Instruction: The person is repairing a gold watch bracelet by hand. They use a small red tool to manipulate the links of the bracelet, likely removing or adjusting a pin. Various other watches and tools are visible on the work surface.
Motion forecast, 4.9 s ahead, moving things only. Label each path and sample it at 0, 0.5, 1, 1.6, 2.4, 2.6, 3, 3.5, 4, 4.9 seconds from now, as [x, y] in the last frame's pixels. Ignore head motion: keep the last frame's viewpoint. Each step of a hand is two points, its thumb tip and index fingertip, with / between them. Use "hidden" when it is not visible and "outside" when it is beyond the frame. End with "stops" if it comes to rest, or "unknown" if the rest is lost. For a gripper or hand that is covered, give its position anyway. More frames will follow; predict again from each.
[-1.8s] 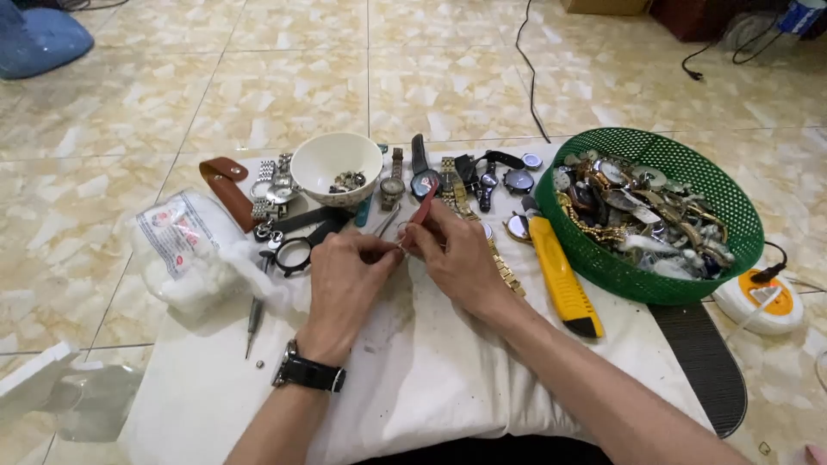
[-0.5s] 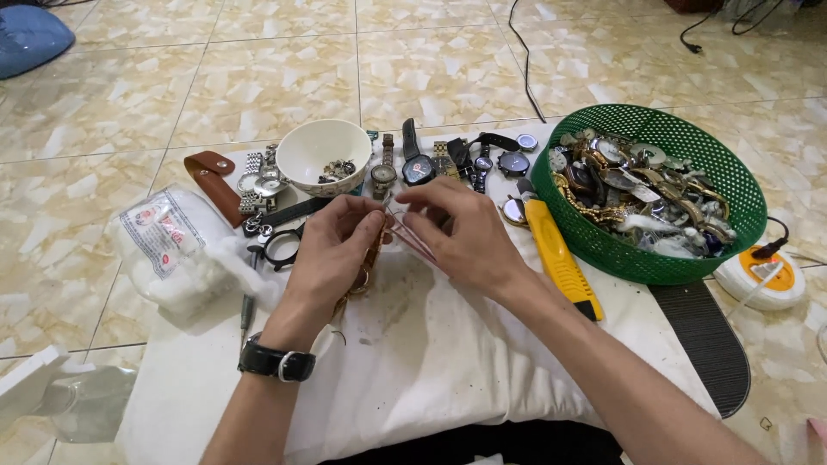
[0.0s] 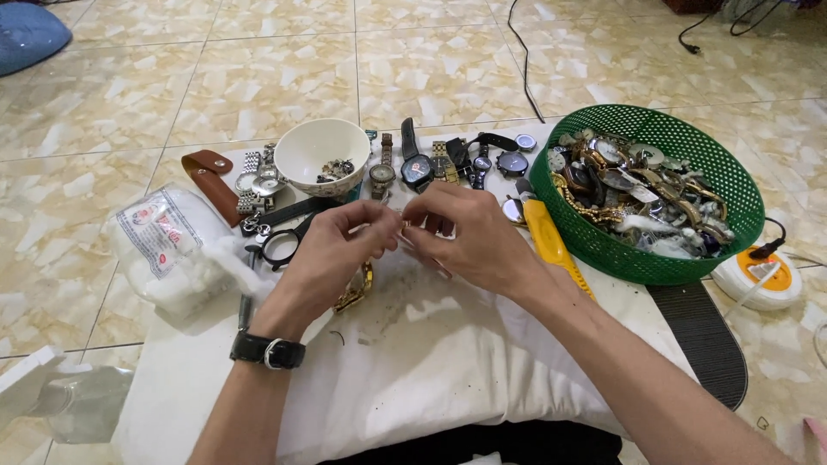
gold watch bracelet: [360, 278] [385, 230] [407, 230] [402, 219] [405, 229] stops
small red tool: [426, 257] hidden hidden [412, 241] hidden hidden hidden hidden hidden [421, 251]

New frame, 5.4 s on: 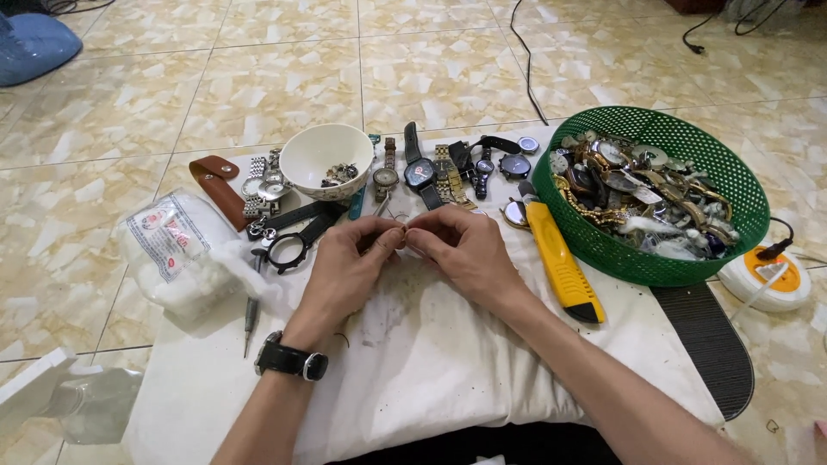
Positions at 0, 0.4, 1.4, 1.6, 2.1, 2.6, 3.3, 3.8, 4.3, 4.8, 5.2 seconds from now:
right hand: [409, 239]/[408, 227] [406, 240]/[403, 228] [405, 243]/[403, 235] [408, 242]/[399, 232] [409, 243]/[402, 237] [411, 238]/[409, 225] [418, 230]/[409, 229] [422, 227]/[412, 236] [419, 229]/[412, 230] [423, 227]/[414, 241] [424, 222]/[415, 232]

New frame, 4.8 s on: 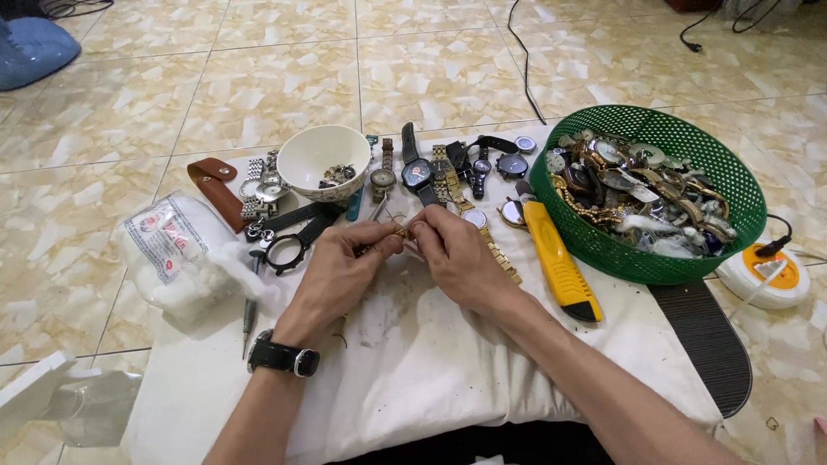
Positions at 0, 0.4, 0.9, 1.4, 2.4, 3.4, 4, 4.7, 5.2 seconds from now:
right hand: [420, 227]/[411, 241] [421, 222]/[413, 232] [420, 234]/[419, 232] [409, 251]/[415, 236] [415, 250]/[407, 229] [409, 243]/[411, 237] [415, 241]/[404, 232] [414, 237]/[412, 240] [417, 233]/[413, 245]

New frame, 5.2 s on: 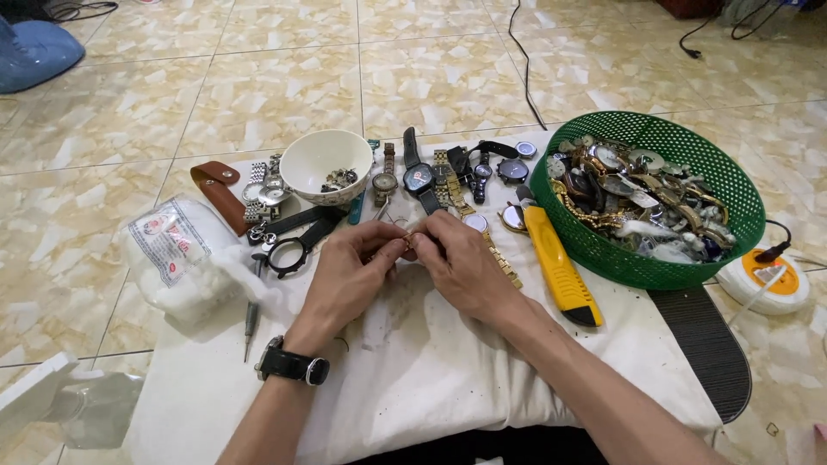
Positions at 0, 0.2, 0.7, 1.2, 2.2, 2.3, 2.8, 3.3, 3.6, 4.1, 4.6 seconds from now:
right hand: [418, 235]/[415, 248] [423, 231]/[421, 249] [427, 227]/[415, 241] [419, 241]/[413, 243] [422, 234]/[412, 236] [426, 231]/[415, 235] [432, 226]/[416, 231] [414, 237]/[405, 227] [417, 235]/[403, 232] [418, 237]/[408, 231] [419, 235]/[413, 232]

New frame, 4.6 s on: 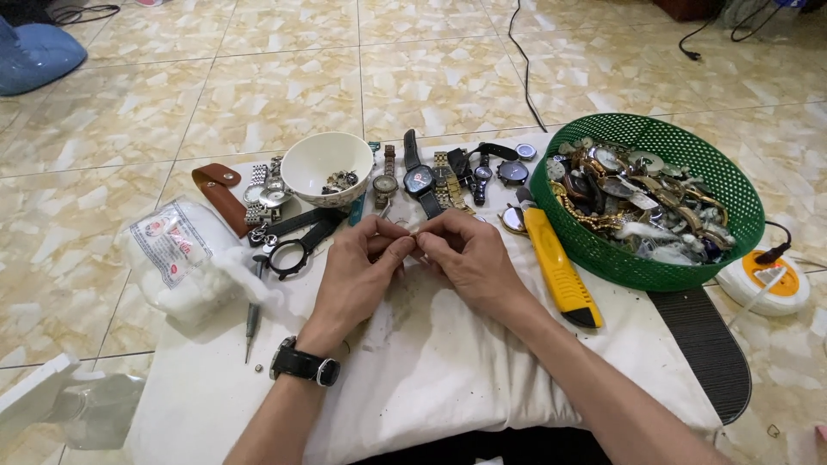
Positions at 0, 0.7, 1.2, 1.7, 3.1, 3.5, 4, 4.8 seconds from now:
right hand: [421, 237]/[415, 234] [432, 231]/[421, 239] [434, 226]/[427, 234] [430, 224]/[424, 236] [434, 225]/[424, 234] [433, 227]/[425, 235] [432, 230]/[426, 234] [425, 240]/[418, 234]

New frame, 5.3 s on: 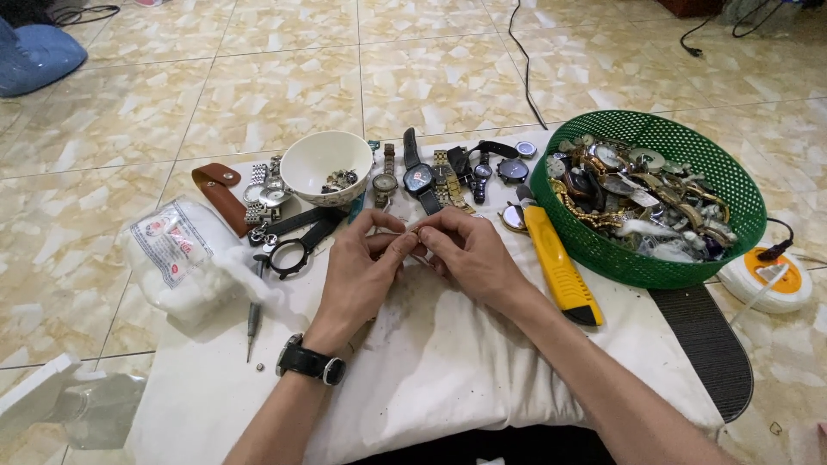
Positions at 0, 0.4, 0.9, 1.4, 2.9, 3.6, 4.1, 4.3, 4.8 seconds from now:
right hand: [426, 235]/[415, 234] [431, 227]/[418, 230] [423, 231]/[423, 236] [432, 230]/[428, 231] [436, 230]/[433, 233] [433, 230]/[426, 234] stops

